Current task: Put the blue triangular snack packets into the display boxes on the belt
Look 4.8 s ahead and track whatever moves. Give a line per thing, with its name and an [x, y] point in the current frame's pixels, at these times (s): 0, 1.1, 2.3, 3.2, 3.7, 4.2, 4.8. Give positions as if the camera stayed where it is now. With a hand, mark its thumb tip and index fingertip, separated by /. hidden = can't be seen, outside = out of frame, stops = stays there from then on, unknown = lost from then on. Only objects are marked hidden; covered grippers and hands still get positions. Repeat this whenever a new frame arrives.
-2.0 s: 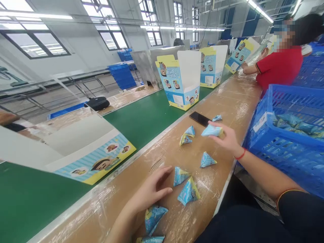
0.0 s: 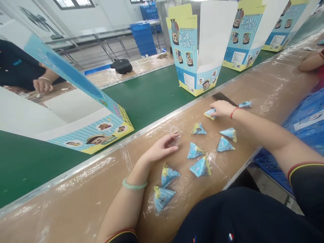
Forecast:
blue triangular snack packet: [229, 134] [228, 136] [207, 83] hidden hidden hidden hidden
blue triangular snack packet: [224, 145] [223, 148] [196, 84] hidden hidden hidden hidden
blue triangular snack packet: [211, 113] [213, 120] [213, 120] [208, 122] outside hidden hidden
blue triangular snack packet: [198, 129] [198, 129] [198, 129] [208, 130] [295, 4] hidden hidden
blue triangular snack packet: [194, 151] [194, 151] [194, 151] [194, 151] [194, 151] [194, 151] [195, 159]
blue and yellow display box: [197, 54] [197, 54] [187, 72] [162, 81] stops
left hand: [178, 148]/[180, 136] [182, 137]/[183, 125] [186, 116]/[188, 104] unknown
right hand: [208, 113]/[210, 107] [220, 154]/[220, 144] [198, 78]/[196, 67] [199, 134]/[205, 128] outside [238, 50]/[233, 53] [199, 180]/[193, 168]

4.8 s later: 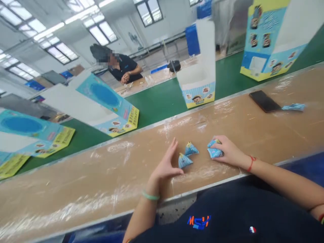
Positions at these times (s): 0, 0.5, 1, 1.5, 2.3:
blue triangular snack packet: [213, 144] [275, 143] outside hidden hidden
blue triangular snack packet: [215, 153] [292, 153] outside outside hidden
blue triangular snack packet: [191, 149] [236, 143] [275, 155] outside [304, 228]
blue triangular snack packet: [184, 161] [229, 146] hidden hidden hidden
left hand: [183, 174]/[178, 142] [231, 148]/[233, 143] [323, 166]/outside [314, 174]/outside [291, 231]/[299, 229]
right hand: [212, 158]/[209, 148] [274, 149]/[270, 143] outside outside unknown

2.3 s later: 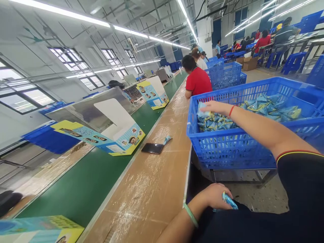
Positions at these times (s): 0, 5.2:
left hand: [234, 212]/[233, 201] [172, 155]/[182, 154]
right hand: [196, 107]/[202, 112] [168, 126]/[169, 126]

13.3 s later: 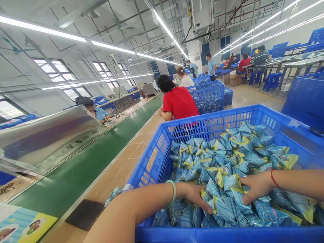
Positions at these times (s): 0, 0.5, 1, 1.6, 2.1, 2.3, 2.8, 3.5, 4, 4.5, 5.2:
left hand: [210, 225]/[218, 206] [208, 222]/[214, 201] [214, 220]/[219, 202] [212, 219]/[217, 205] [212, 217]/[216, 205] [212, 218]/[217, 205] [212, 218]/[215, 204] [213, 217]/[219, 202] [213, 218]/[219, 200] [213, 217]/[219, 201] [216, 215]/[219, 199]
right hand: [246, 209]/[236, 187] [246, 208]/[236, 188] [245, 210]/[231, 190] [243, 211]/[228, 187] unknown

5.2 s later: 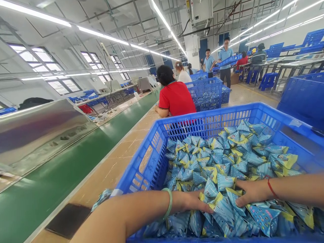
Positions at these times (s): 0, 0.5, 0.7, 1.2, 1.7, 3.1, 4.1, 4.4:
blue triangular snack packet: [226, 182] [226, 182] [226, 182] [226, 182] [227, 182] [224, 150] [226, 155] [225, 156]
left hand: [214, 221]/[217, 202] [215, 215]/[219, 202] [215, 215]/[219, 202] [215, 214]/[219, 199] [216, 213]/[220, 200] [215, 210]/[216, 197] stops
right hand: [237, 209]/[228, 191] [236, 206]/[227, 189] [236, 207]/[226, 190] [235, 205]/[227, 190] [223, 184]/[228, 191] [224, 157]/[219, 146] [231, 161]/[230, 156] [235, 157]/[233, 161]

